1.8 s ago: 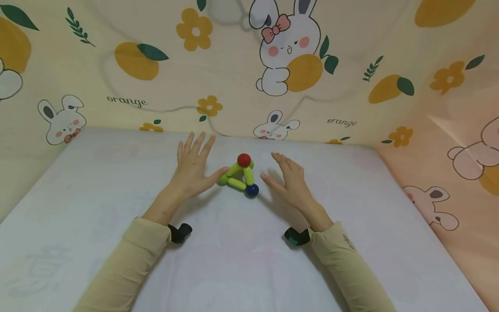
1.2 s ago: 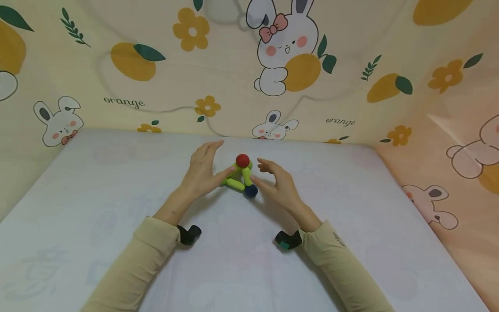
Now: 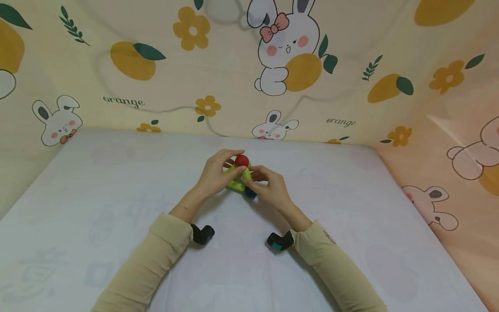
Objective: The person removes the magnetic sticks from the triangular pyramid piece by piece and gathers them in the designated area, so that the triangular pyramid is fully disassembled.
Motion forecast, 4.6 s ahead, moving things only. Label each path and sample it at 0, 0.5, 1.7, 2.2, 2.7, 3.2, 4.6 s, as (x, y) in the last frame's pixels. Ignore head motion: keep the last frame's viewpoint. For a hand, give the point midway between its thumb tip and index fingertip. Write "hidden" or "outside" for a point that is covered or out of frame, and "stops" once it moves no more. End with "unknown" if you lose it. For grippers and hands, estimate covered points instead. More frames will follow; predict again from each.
red ball: (242, 161) (236, 165) (216, 160) (209, 165) (204, 168) (202, 170) (205, 179)
blue magnetic stick: hidden hidden (227, 165) (221, 166) (217, 168) (217, 169) (219, 173)
dark blue ball: (250, 192) (250, 192) (254, 185) (254, 182) (254, 181) (255, 182) (261, 180)
green ball: hidden (219, 194) (224, 195) (225, 195) (226, 196) (226, 195) (235, 197)
lime magnetic stick: (231, 171) hidden (221, 179) (219, 180) (217, 182) (216, 182) (220, 187)
lime magnetic stick: (246, 175) (245, 177) (254, 172) (263, 172) (265, 172) (267, 174) (274, 180)
lime magnetic stick: (236, 185) (235, 190) (240, 189) (241, 188) (241, 187) (242, 188) (246, 186)
left hand: (249, 159) (246, 165) (226, 161) (219, 162) (214, 166) (211, 167) (212, 179)
right hand: (250, 175) (247, 177) (258, 173) (267, 172) (269, 169) (274, 171) (283, 179)

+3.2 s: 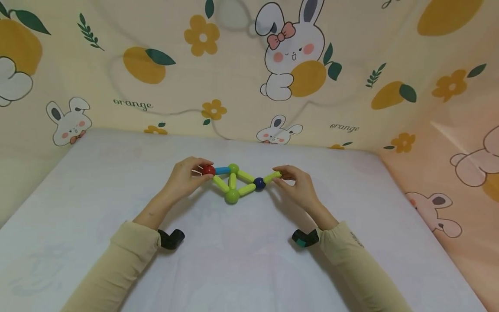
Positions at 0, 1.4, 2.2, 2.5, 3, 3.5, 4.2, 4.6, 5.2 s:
red ball: (208, 172) (210, 181) stops
green ball: (232, 197) (242, 198) stops
lime magnetic stick: (221, 184) (224, 188) (224, 188) (224, 188) (225, 188) (225, 193) stops
lime magnetic stick: (272, 177) (278, 183) stops
left hand: (217, 169) (217, 181) stops
right hand: (278, 174) (287, 182) (250, 172) (238, 177) (224, 187) (224, 192) (229, 175) (228, 178) (229, 173)

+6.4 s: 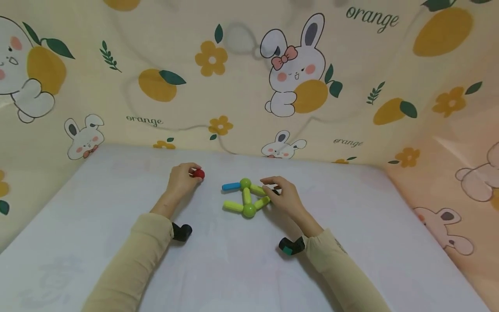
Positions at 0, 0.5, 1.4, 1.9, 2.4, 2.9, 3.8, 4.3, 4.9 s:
blue magnetic stick: (231, 186) (231, 186) (231, 186) (231, 186) (231, 186) (230, 186) (227, 187) (213, 186) (199, 187)
left hand: (205, 172) (206, 169) (202, 170) (212, 175) (228, 181) (231, 185) (228, 188) (214, 186) (201, 186)
right hand: (267, 183) (271, 188) (262, 186) (255, 181) (249, 181) stops

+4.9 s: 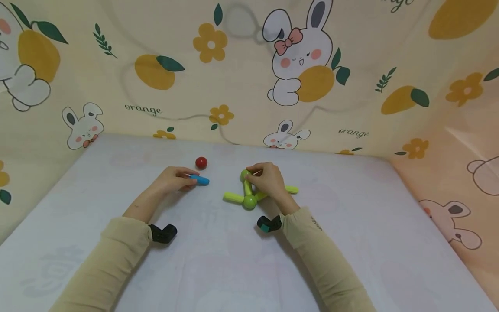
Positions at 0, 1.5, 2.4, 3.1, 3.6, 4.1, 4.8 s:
lime magnetic stick: (234, 198) (234, 198) (233, 197) (232, 202) (230, 206) (204, 195) (192, 185)
left hand: (201, 178) (213, 178) (233, 193) (233, 201) (230, 203) (206, 195) (192, 183)
right hand: (250, 173) (256, 177) (252, 199) (251, 199) (253, 197) (258, 198) (260, 201)

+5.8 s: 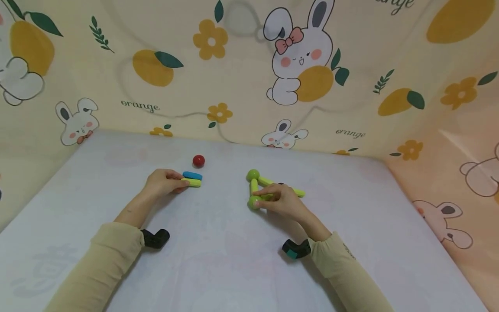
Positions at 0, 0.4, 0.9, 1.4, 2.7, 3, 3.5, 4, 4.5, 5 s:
dark blue ball: (281, 185) (277, 187) (275, 188) (275, 188) (275, 188) (275, 188) (273, 188) stops
green ball: (253, 175) (248, 179) (246, 179) (246, 179) (246, 179) (247, 179) (244, 180) (241, 182) stops
lime magnetic stick: (254, 186) (250, 191) (249, 192) (249, 192) (249, 192) (249, 192) (249, 195) stops
lime magnetic stick: (266, 182) (262, 185) (261, 185) (261, 185) (260, 184) (259, 184) (258, 184) stops
left hand: (190, 181) (189, 182) (192, 176) (211, 175) (250, 175) (252, 176) (250, 179) (246, 181) stops
right hand: (259, 201) (257, 205) (255, 205) (267, 191) (264, 184) (265, 183) (262, 184) stops

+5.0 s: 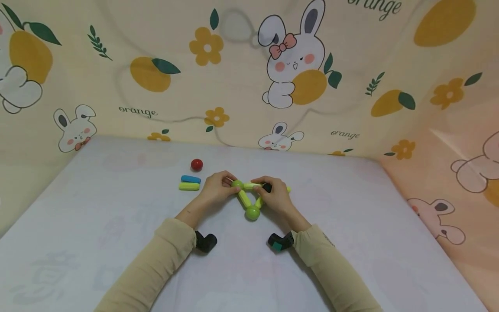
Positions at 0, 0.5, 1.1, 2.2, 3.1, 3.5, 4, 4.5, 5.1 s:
green ball: (238, 185) (237, 187) (235, 187) (233, 182) (225, 165) stops
left hand: (242, 185) (242, 186) (241, 187) (239, 182) (231, 165) (230, 165) (229, 169) (243, 190) (249, 198)
right hand: (258, 184) (262, 184) (255, 194) (254, 201) (255, 201) (255, 202) (259, 209) stops

